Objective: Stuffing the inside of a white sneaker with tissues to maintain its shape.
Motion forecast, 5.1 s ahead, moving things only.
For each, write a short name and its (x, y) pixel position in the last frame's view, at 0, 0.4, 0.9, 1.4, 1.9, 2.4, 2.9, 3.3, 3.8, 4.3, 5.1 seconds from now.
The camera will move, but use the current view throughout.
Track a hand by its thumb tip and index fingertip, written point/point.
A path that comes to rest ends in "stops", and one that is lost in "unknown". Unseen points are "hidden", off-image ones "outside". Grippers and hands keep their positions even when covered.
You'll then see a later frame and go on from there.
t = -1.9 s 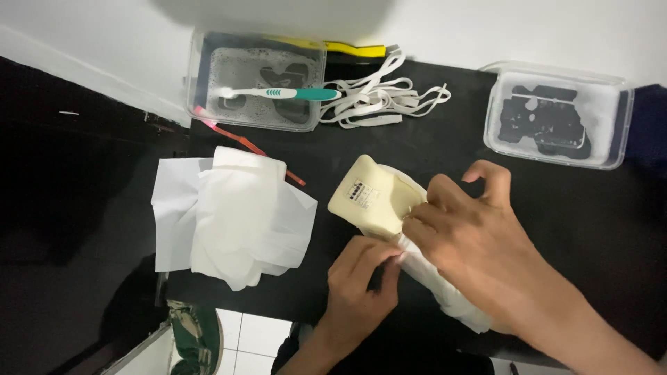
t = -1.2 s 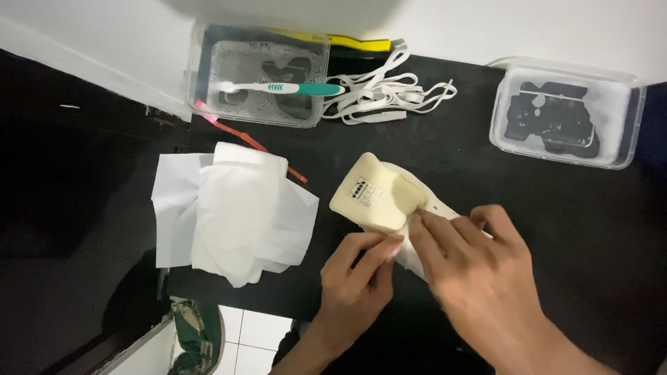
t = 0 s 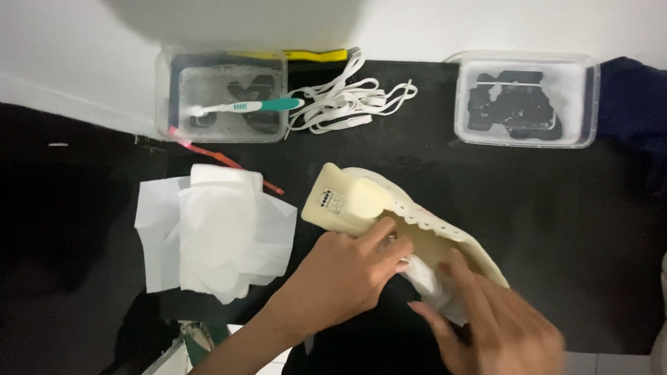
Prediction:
white sneaker: (417, 235) (419, 239) (427, 268) (443, 265) (434, 267) (427, 258) (429, 263) (437, 268) (442, 265) (431, 264) (434, 266)
white tissue sheet: (425, 279) (444, 290) (462, 305) (486, 305) (459, 315) (464, 311) (490, 315) (404, 288) (474, 316) (456, 314) (445, 300)
left hand: (400, 257)/(395, 255) (441, 288)/(426, 261) (472, 318)/(437, 303) (477, 313)/(455, 290) (450, 295)/(453, 311) (472, 334)/(458, 292) (488, 321)/(485, 297) (520, 320)/(502, 315) (463, 316)/(482, 300) (449, 308)/(450, 308) (415, 288)/(427, 277)
right hand: (418, 301)/(449, 257) (442, 304)/(477, 288) (494, 297)/(492, 288) (509, 357)/(504, 369) (487, 325)/(467, 301) (501, 312)/(468, 272) (508, 328)/(504, 297) (513, 350)/(519, 288) (483, 349)/(491, 310) (472, 313)/(474, 310) (456, 351)/(479, 308)

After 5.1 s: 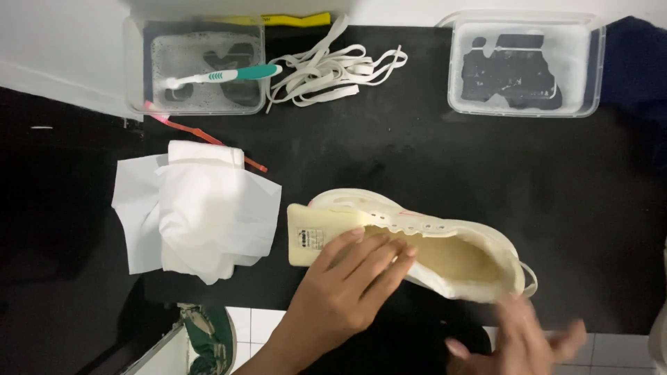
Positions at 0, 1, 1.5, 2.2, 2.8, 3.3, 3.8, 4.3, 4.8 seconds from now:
white sneaker: (417, 242) (411, 244) (414, 247) (406, 245) (392, 256) (402, 253) (401, 248) (415, 243) (419, 241)
white tissue sheet: (427, 277) (409, 272) (405, 278) (405, 282) (394, 277) (405, 279) (409, 280) (442, 295) (459, 283)
left hand: (396, 265)/(409, 253) (353, 244)/(370, 264) (341, 268)/(367, 271) (334, 257)/(362, 280) (319, 255)/(321, 242) (326, 247)/(268, 216) (386, 287)/(391, 280) (450, 302)/(425, 282) (452, 307)/(452, 266)
right hand: (445, 331)/(469, 287) (384, 271)/(435, 251) (376, 286)/(419, 263) (405, 283)/(417, 256) (357, 308)/(357, 286) (344, 302)/(355, 270) (428, 292)/(454, 279) (452, 307)/(446, 284) (485, 294)/(471, 282)

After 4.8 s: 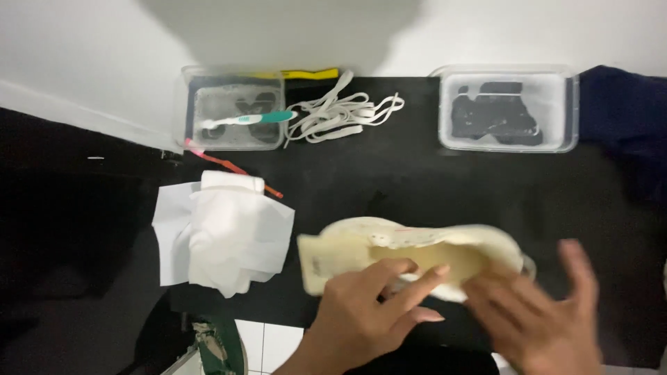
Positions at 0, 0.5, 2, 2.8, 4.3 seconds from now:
white sneaker: (412, 255) (525, 250) stops
white tissue sheet: (446, 293) (419, 284) stops
white tissue sheet: (238, 240) (238, 240) (508, 216) (529, 249) (478, 238)
left hand: (442, 315)/(439, 277) (252, 326)/(261, 307) (492, 184)/(359, 44) (551, 264)/(503, 113) (394, 235)/(466, 230)
right hand: (479, 311)/(465, 298) (296, 316)/(277, 286) outside (575, 240)/(569, 183) (588, 251)/(562, 196)

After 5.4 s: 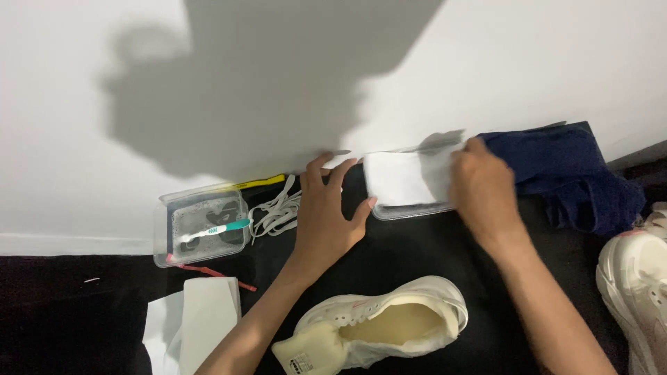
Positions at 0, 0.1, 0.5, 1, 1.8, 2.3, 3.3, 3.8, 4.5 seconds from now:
white tissue sheet: (412, 177) (432, 173) (437, 175) (404, 167) (441, 166) (434, 204) (447, 192) (460, 245) (545, 322)
left hand: (373, 201)/(355, 164) (372, 199)/(365, 171) (422, 182)/(415, 148) (400, 158)/(403, 159) (370, 148)/(432, 127) (370, 202)/(399, 208) (417, 163)/(413, 174) (439, 212)/(444, 217) (510, 374)/(488, 346)
right hand: (460, 174)/(457, 166) (482, 164)/(477, 159) (448, 163)/(436, 149) (454, 174)/(473, 138) (458, 155)/(467, 147) (457, 208)/(461, 204) (468, 181)/(484, 165) (495, 230)/(488, 232) (643, 342)/(639, 331)

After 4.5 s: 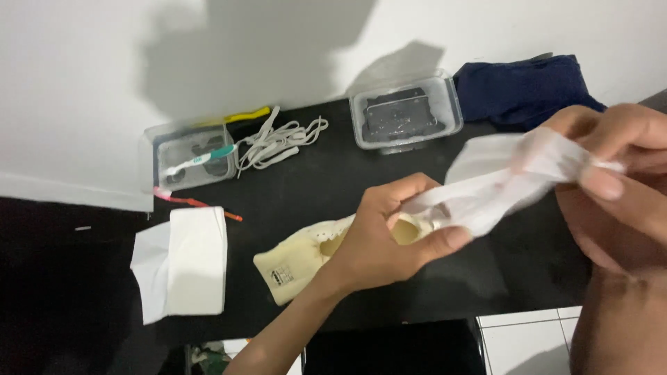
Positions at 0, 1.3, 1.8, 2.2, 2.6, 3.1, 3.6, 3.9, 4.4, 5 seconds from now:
white sneaker: (328, 245) (328, 245) (328, 245) (328, 245) (328, 245) (328, 245) (350, 244) (357, 246) (362, 252) (382, 193)
white tissue sheet: (500, 182) (392, 268) (349, 260) (347, 256) (346, 285) (349, 228) (241, 183) (204, 191) (211, 206) (211, 222)
left hand: (465, 235)/(448, 220) (378, 295)/(363, 268) (365, 300)/(357, 298) (357, 295)/(351, 300) (353, 303)/(351, 301) (262, 277)/(283, 282) (205, 188)/(219, 174) (142, 201)/(164, 192) (161, 213)/(183, 203) (159, 230)/(181, 219)
right hand: (584, 179)/(584, 176) (392, 255)/(374, 241) (325, 246)/(308, 231) (323, 238)/(310, 228) (352, 285)/(332, 275) (406, 187)/(405, 190) (375, 261)/(387, 242) (421, 263)/(441, 193) (423, 227)/(441, 226) (330, 261)/(347, 260)

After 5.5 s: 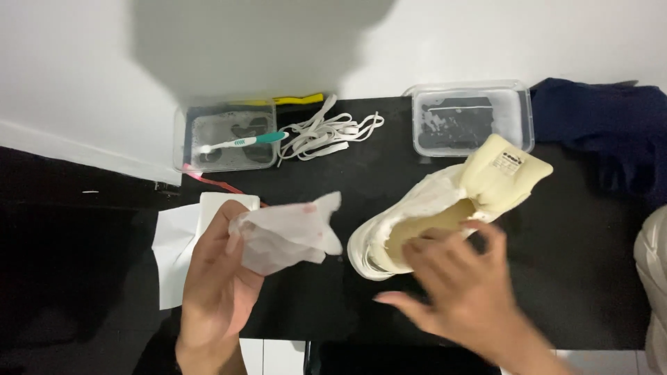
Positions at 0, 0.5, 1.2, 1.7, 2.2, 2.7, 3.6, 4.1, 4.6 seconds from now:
white sneaker: (438, 217) (442, 259) (370, 211) (368, 204) stops
white tissue sheet: (287, 234) (257, 230) (262, 266) (352, 351) (382, 316) (379, 304) (375, 285) (380, 303) (369, 287)
left hand: (238, 232)/(254, 234) (208, 232)/(228, 227) (212, 272)/(235, 265) (333, 367)/(325, 345) (339, 328)/(306, 339) (328, 295)/(337, 308) (301, 231)/(338, 260) (316, 333)/(326, 332) (309, 252)/(334, 268)
right hand: (378, 286)/(406, 256) (396, 329)/(394, 329) (397, 287)/(384, 274) outside/(374, 338) (419, 331)/(416, 327) (426, 299)/(420, 296) (442, 207)/(408, 247) (474, 262)/(462, 300) (434, 212)/(424, 260)

